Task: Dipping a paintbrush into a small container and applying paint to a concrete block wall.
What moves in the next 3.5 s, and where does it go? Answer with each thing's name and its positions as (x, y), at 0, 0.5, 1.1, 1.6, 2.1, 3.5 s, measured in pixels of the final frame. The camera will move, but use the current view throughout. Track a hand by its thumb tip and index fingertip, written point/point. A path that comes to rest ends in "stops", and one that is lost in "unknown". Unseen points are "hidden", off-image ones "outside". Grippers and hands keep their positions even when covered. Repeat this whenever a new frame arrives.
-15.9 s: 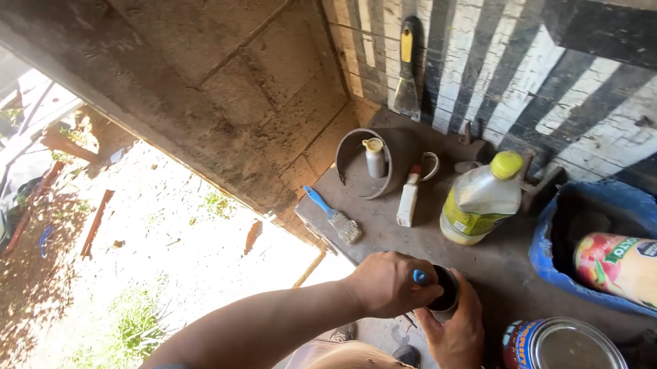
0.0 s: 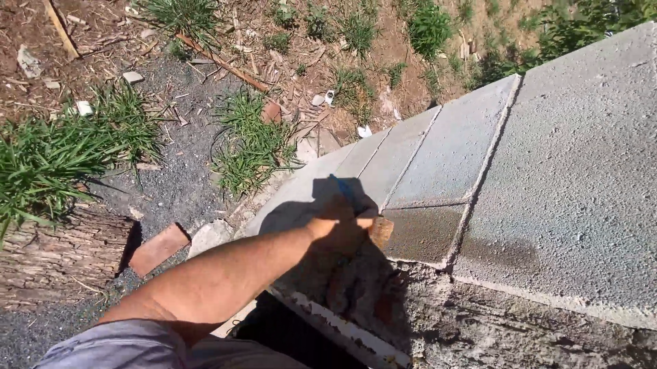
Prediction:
blue-handled paintbrush with rusty ferrule: (361, 213) (292, 265) outside outside outside outside
left hand: (374, 216)/(364, 217) (305, 258)/(317, 258) outside outside outside outside

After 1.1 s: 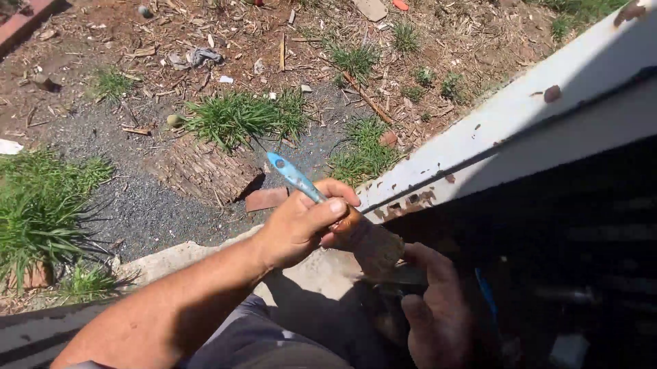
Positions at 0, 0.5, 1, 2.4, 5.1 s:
blue-handled paintbrush with rusty ferrule: (337, 213) outside (349, 368) (354, 324) outside
left hand: (343, 204)/(354, 203) outside (361, 351)/(367, 359) (375, 340)/(373, 339) (290, 317)/(306, 296)
right hand: (415, 301)/(415, 247) outside outside outside/(397, 338) outside

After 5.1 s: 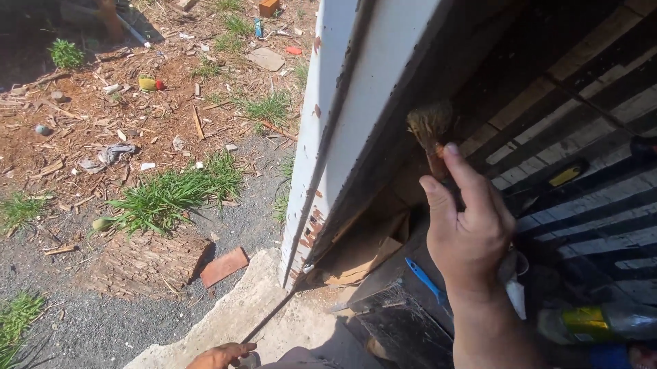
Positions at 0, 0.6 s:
blue-handled paintbrush with rusty ferrule: (437, 154) (369, 212)
left hand: outside/(256, 347) outside/(250, 360)
right hand: (426, 177)/(452, 153) (377, 227)/(375, 203)

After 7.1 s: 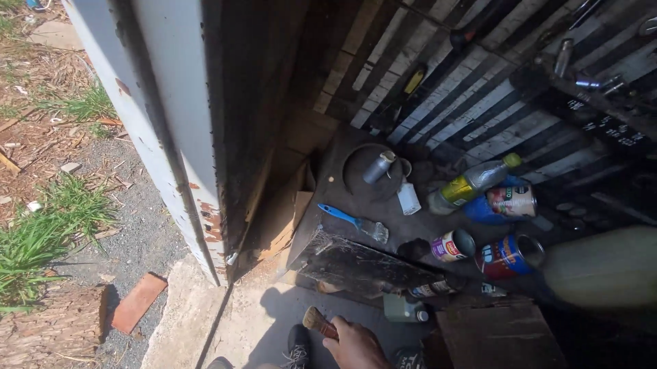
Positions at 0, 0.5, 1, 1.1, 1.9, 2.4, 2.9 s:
blue-handled paintbrush with rusty ferrule: (326, 328) (398, 349) outside (472, 366) (493, 339) (505, 324) (499, 274)
worn dark cabinet door: (354, 270) (354, 270) (354, 270) (354, 270) (394, 284) hidden hidden
right hand: (323, 338)/(334, 332) (400, 364)/(404, 353) outside outside/(473, 366) unknown

